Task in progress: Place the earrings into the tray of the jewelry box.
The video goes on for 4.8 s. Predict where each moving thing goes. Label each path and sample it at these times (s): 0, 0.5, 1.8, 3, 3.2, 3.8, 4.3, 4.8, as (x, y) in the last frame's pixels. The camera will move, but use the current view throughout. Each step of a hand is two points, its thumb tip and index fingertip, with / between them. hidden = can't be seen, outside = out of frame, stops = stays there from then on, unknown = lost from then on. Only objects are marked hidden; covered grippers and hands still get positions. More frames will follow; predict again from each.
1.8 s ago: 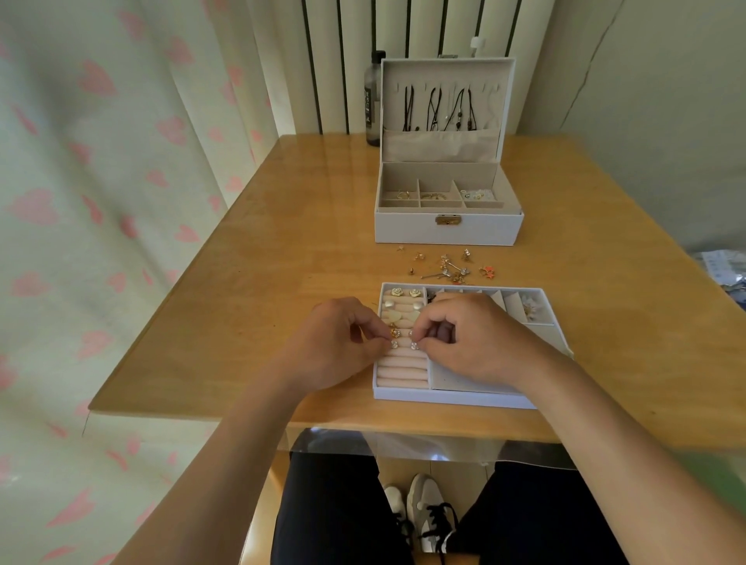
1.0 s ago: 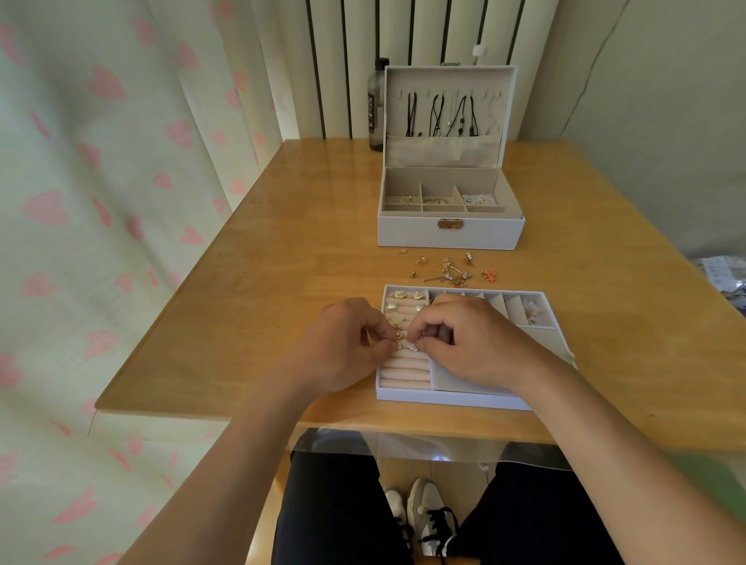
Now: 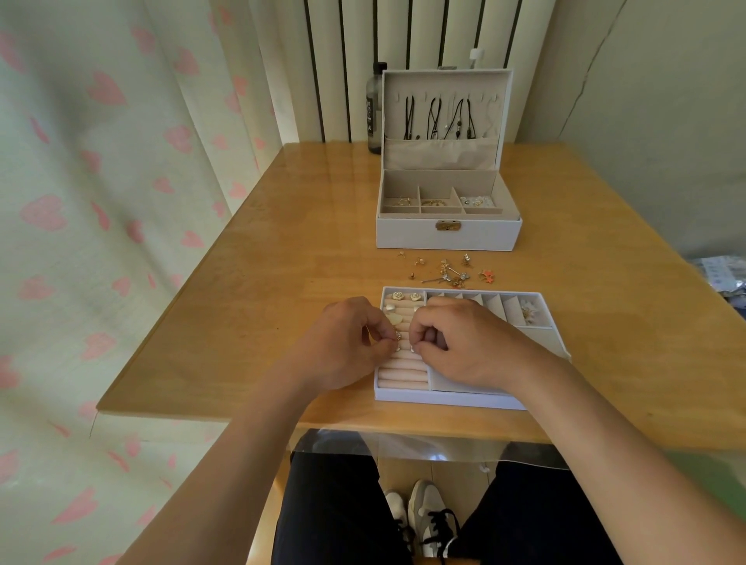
gold ring earring with bead: (420, 261) (420, 261) (422, 259) (438, 238) (441, 237) (428, 231) (413, 241) (413, 244)
left hand: (391, 342)/(396, 344) (389, 336)/(393, 335) (420, 258)/(418, 249) (433, 237)/(442, 243) (434, 239)/(442, 242) (426, 231)/(428, 232) (407, 236)/(411, 238) (410, 236)/(413, 239)
right hand: (420, 342)/(414, 349) (428, 335)/(416, 341) (461, 247)/(452, 249) (443, 239)/(443, 247) (447, 238)/(446, 245) (459, 232)/(458, 235) (453, 252)/(443, 249) (437, 261)/(428, 262)

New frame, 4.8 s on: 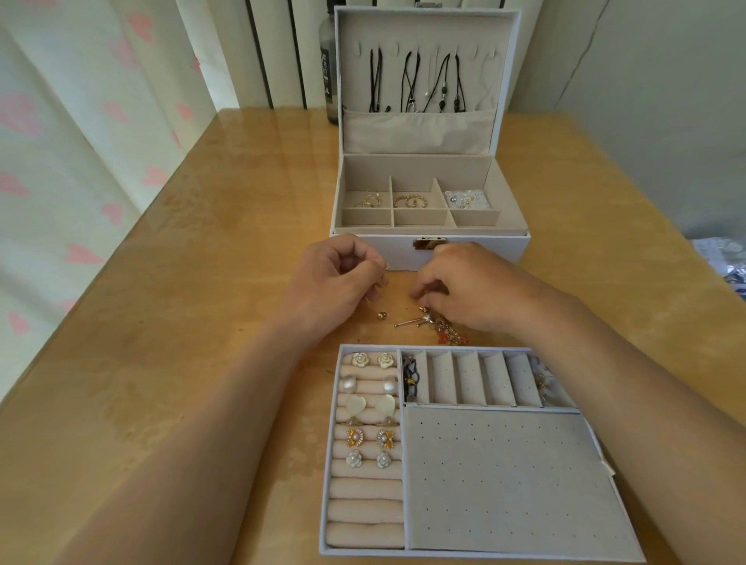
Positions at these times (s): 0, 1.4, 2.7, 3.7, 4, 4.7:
gold ring earring with bead: (382, 280) (397, 256) (359, 459) hidden hidden (355, 468)
gold ring earring with bead: (422, 302) (437, 295) (374, 468) hidden hidden (388, 478)
left hand: (379, 263)/(382, 269) (393, 261)/(404, 257) (335, 470)/(359, 481) (338, 475)/(367, 485) (338, 487)/(378, 481) (344, 487)/(355, 478)
right hand: (416, 295)/(404, 293) (429, 285)/(430, 280) (384, 460)/(379, 471) (395, 478)/(376, 484) (406, 490)/(374, 486) (406, 465)/(388, 477)

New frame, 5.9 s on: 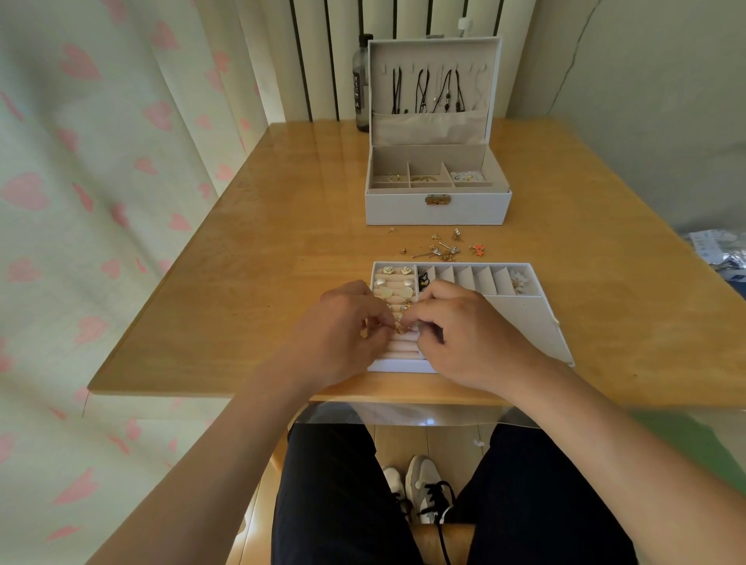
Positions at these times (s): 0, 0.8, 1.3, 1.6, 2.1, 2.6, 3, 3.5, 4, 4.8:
gold disc stud earring: (403, 250) (403, 250) (403, 250) (403, 250) (404, 247) (411, 224) (410, 227) (408, 226) (411, 224) (390, 290)
gold disc stud earring: hidden hidden hidden hidden (432, 246) (432, 246) (432, 246) (432, 243) (440, 228) (407, 293)
left hand: (385, 330)/(394, 329) (379, 332)/(395, 332) (376, 296)/(391, 287) (387, 240)/(397, 236) (401, 254)/(408, 247) (411, 233)/(413, 224) (407, 233)/(417, 224) (403, 232)/(414, 225) (403, 227)/(413, 220) (384, 297)/(387, 288)
right hand: (424, 322)/(402, 324) (423, 323)/(398, 327) (437, 298)/(412, 298) (460, 254)/(441, 255) (448, 220)/(439, 220) (477, 216)/(464, 213) (451, 229)/(441, 226) (433, 235)/(425, 239) (435, 224)/(436, 219) (411, 300)/(409, 288)

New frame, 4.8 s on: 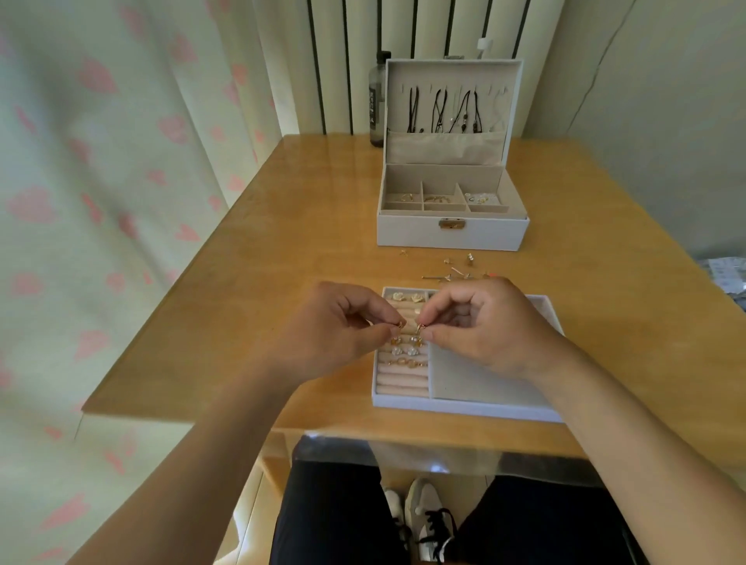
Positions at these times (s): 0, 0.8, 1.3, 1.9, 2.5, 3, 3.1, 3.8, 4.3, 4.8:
gold disc stud earring: (401, 324) (395, 371) stops
gold disc stud earring: (418, 327) (409, 372) stops
left hand: (393, 330)/(397, 320) (388, 378)/(401, 373) (373, 369)/(391, 366) (365, 366)/(391, 370) (367, 368)/(395, 374) (370, 372)/(402, 375) (370, 372)/(401, 375) (375, 367)/(400, 373) (405, 297)/(416, 294) (443, 249)/(452, 246)
right hand: (422, 334)/(421, 323) (413, 373)/(406, 376) (417, 376)/(404, 378) (428, 365)/(410, 365) (431, 373)/(405, 369) (432, 374)/(400, 373) (432, 373)/(400, 371) (435, 369)/(405, 370) (455, 314)/(429, 315) (495, 241)/(479, 235)

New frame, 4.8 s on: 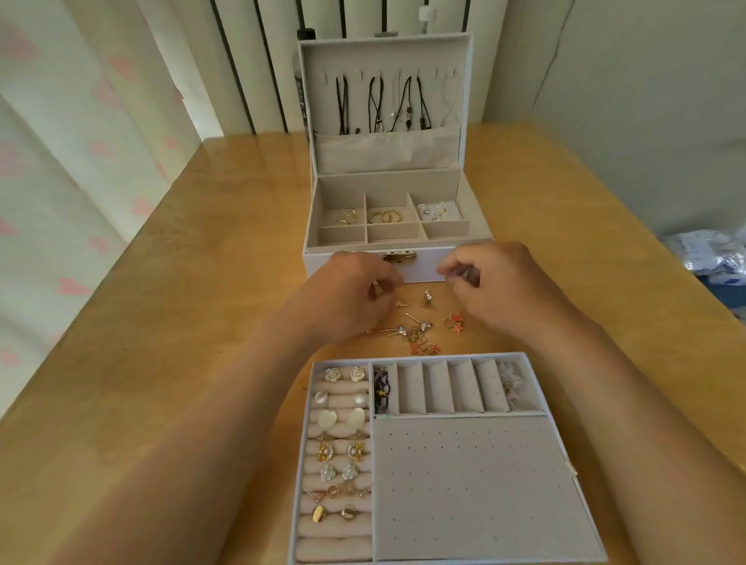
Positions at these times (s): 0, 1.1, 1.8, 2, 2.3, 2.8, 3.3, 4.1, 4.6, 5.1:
small thin gold earring: (400, 304) (408, 276) (396, 279) (393, 279) (396, 277) (389, 275) (391, 277) (391, 280) (391, 281) (388, 265)
left hand: (391, 293)/(403, 286) (405, 268)/(420, 266) (388, 287)/(400, 270) (388, 290)/(400, 276) (392, 281)/(399, 274) (388, 277)/(394, 270) (389, 278)/(400, 272) (389, 282)/(400, 277) (389, 282)/(400, 277) (384, 264)/(391, 261)
right hand: (456, 275)/(436, 269) (437, 284)/(431, 283) (443, 292)/(425, 291) (440, 303)/(427, 301) (412, 327)/(400, 317) (429, 304)/(427, 302) (461, 302)/(441, 312) (457, 322)/(441, 309) (474, 298)/(469, 310) (480, 290)/(489, 303)

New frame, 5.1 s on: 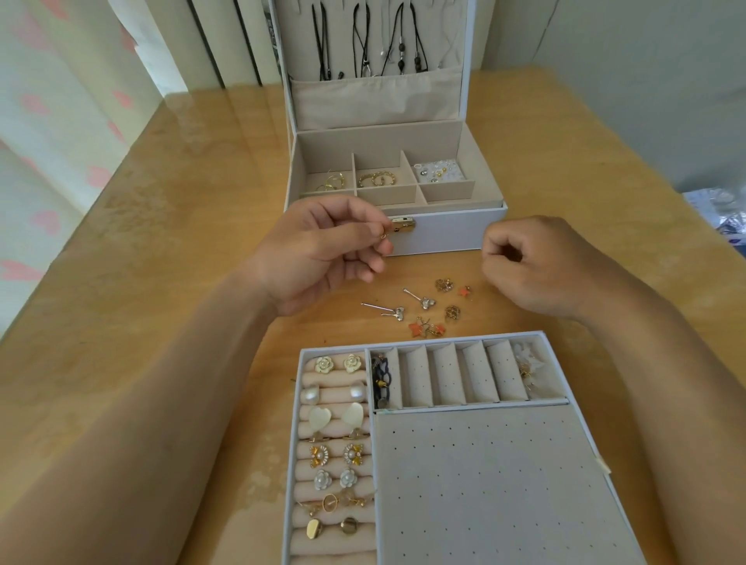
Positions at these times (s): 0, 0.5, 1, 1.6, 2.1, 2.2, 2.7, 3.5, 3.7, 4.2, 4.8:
small thin gold earring: (385, 235) (301, 272) (294, 269) (296, 271) (312, 275) (310, 302) (304, 548) (316, 545) (318, 551) (318, 562) (320, 559)
small thin gold earring: hidden (329, 273) (325, 270) (322, 266) (337, 322) (342, 347) (345, 555) outside outside outside outside
left hand: (380, 235)/(388, 231) (298, 273)/(295, 265) (295, 282)/(298, 262) (298, 290)/(293, 270) (310, 296)/(304, 275) (307, 323)/(299, 302) outside/(308, 545) (306, 552)/(315, 542) (308, 558)/(318, 547) (309, 560)/(313, 559) (311, 557)/(320, 553)
right hand: (491, 262)/(502, 277) (439, 274)/(434, 284) (316, 262)/(313, 260) (327, 261)/(336, 264) (344, 326)/(346, 315) (354, 352)/(352, 338) (367, 509)/(332, 540) (374, 543)/outside (364, 561)/outside (350, 556)/outside (369, 554)/outside

